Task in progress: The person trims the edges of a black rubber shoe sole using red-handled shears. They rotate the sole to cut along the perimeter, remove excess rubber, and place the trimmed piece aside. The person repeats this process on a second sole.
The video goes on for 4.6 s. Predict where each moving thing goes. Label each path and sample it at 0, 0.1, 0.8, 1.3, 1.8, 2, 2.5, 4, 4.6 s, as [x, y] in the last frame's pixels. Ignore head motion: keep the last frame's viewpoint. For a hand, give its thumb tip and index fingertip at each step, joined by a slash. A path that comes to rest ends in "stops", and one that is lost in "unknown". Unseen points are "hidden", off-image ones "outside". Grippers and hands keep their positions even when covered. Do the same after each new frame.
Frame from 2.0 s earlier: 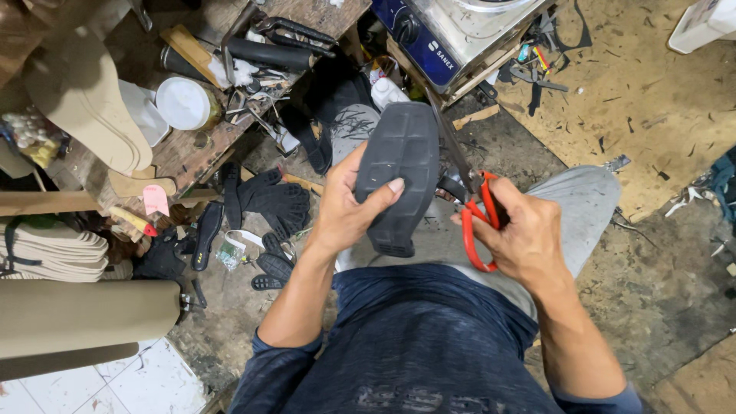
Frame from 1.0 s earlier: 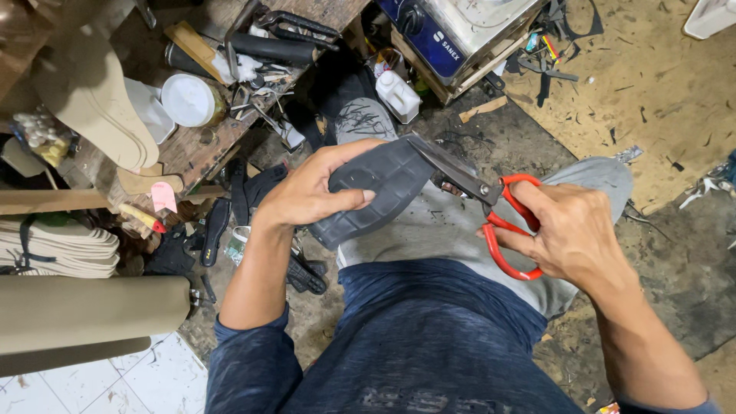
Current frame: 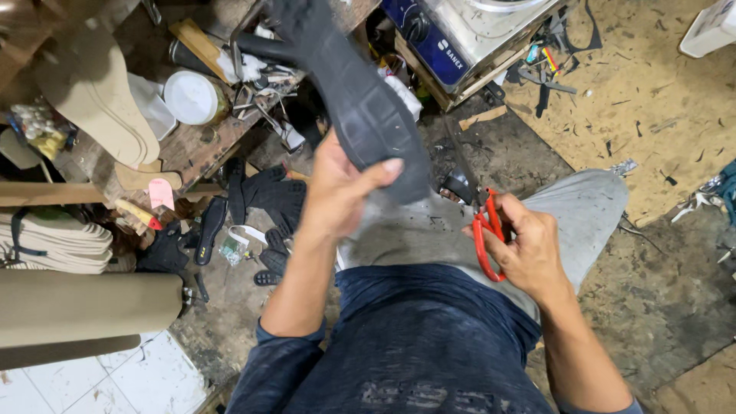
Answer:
black rubber shoe sole: [354, 98] [371, 136] [365, 140] [355, 133] [359, 137] [360, 140] [365, 143] [367, 128] [393, 161]
red-handled shears: [476, 201] [478, 201] [465, 191] [462, 192] [461, 197] [462, 196] [458, 201] [467, 203] [473, 197]
left hand: [391, 160]/[374, 114] [403, 158]/[387, 123] [395, 154]/[355, 107] [391, 155]/[362, 105] [396, 164]/[367, 100] [401, 172]/[372, 104] [392, 165]/[377, 130] [407, 176]/[382, 120] [366, 139]/[371, 118]
right hand: [472, 228]/[491, 218] [467, 228]/[486, 215] [444, 224]/[485, 202] [454, 228]/[491, 210] [451, 234]/[483, 208] [452, 233]/[481, 207] [447, 238]/[473, 208] [451, 226]/[475, 210] [453, 228]/[472, 219]

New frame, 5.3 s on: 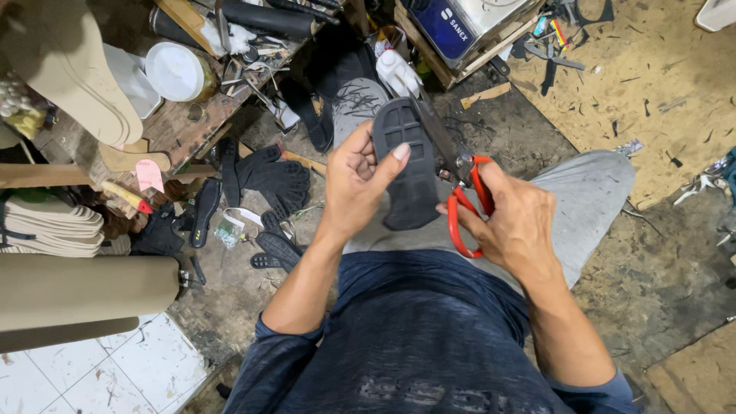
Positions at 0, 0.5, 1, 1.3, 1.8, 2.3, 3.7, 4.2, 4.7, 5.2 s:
black rubber shoe sole: [406, 164] [386, 170] [365, 189] [358, 193] [353, 201] [322, 89] [361, 108] [368, 119] [325, 134] [299, 135]
red-handled shears: [460, 170] [469, 171] [469, 192] [465, 194] [460, 202] [510, 181] [455, 186] [461, 185] [506, 168] [553, 188]
left hand: [403, 152]/[404, 122] [393, 155]/[402, 120] [379, 178]/[402, 150] [372, 182]/[395, 163] [364, 197]/[383, 189] [278, 90]/[272, 67] [393, 159]/[374, 104] [383, 146]/[376, 106] [329, 157]/[318, 130] [304, 145]/[290, 140]
right hand: [441, 207]/[475, 182] [458, 211]/[484, 177] [471, 228]/[499, 198] [468, 235]/[495, 201] [472, 240]/[487, 203] [491, 207]/[518, 197] [451, 223]/[482, 194] [448, 217]/[482, 203] [490, 196]/[498, 188] [539, 196]/[532, 204]

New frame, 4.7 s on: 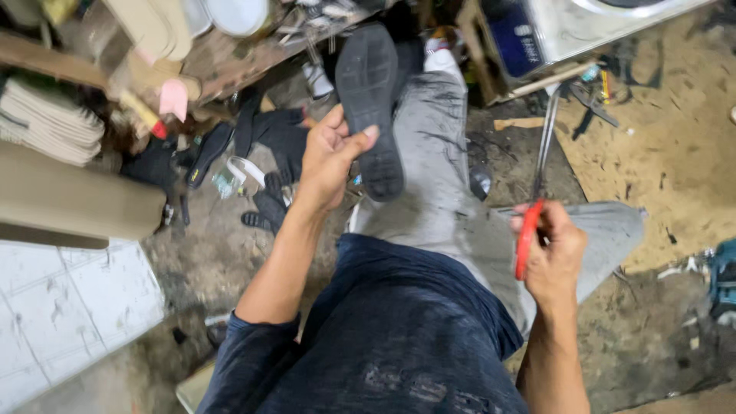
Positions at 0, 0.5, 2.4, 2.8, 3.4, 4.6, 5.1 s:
black rubber shoe sole: [371, 112] [334, 106] hidden hidden hidden hidden hidden
red-handled shears: [537, 198] [574, 229] [577, 233] [579, 225] [583, 217] [548, 210] [517, 180]
yellow and white plastic drink cup: hidden hidden hidden hidden outside [390, 82] [423, 99]
left hand: [370, 136]/[365, 105] [337, 117]/[322, 108] unknown
right hand: [514, 220]/[522, 215] [560, 233]/[547, 239] [565, 236]/[549, 237] [566, 229]/[549, 229] [572, 219]/[555, 222] [528, 214]/[534, 221] [493, 191]/[504, 199]

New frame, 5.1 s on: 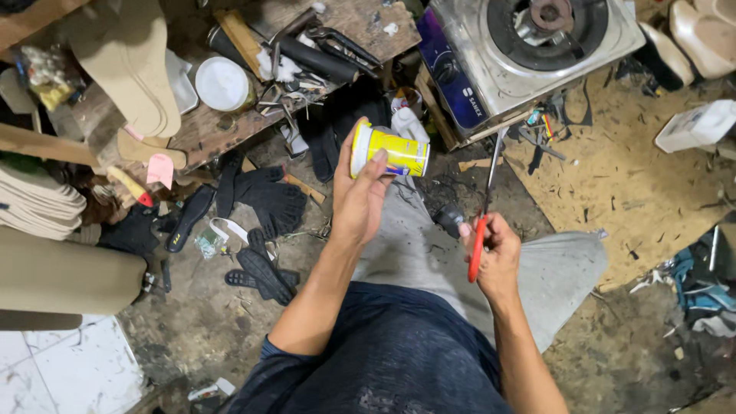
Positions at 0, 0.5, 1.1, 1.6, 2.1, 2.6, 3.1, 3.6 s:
red-handled shears: [483, 215] [461, 223] [465, 228] [505, 242] [544, 253] [562, 263] [577, 289] [572, 283]
yellow and white plastic drink cup: [391, 153] [400, 165] [428, 183] [453, 183] [489, 192] [512, 199] [534, 215] [556, 239]
left hand: [379, 157]/[367, 124] [378, 155]/[406, 133] [446, 212]/[438, 160] [454, 206]/[465, 160] [480, 215]/[509, 171] [516, 228]/[536, 179] [534, 247]/[552, 199] [542, 264]/[584, 223]
right hand: [464, 226]/[475, 233] [446, 241]/[467, 239] [457, 247]/[454, 241] [484, 265]/[521, 260] [519, 281]/[559, 274] [534, 289]/[577, 286] [555, 309]/[588, 316] [568, 281]/[547, 291]

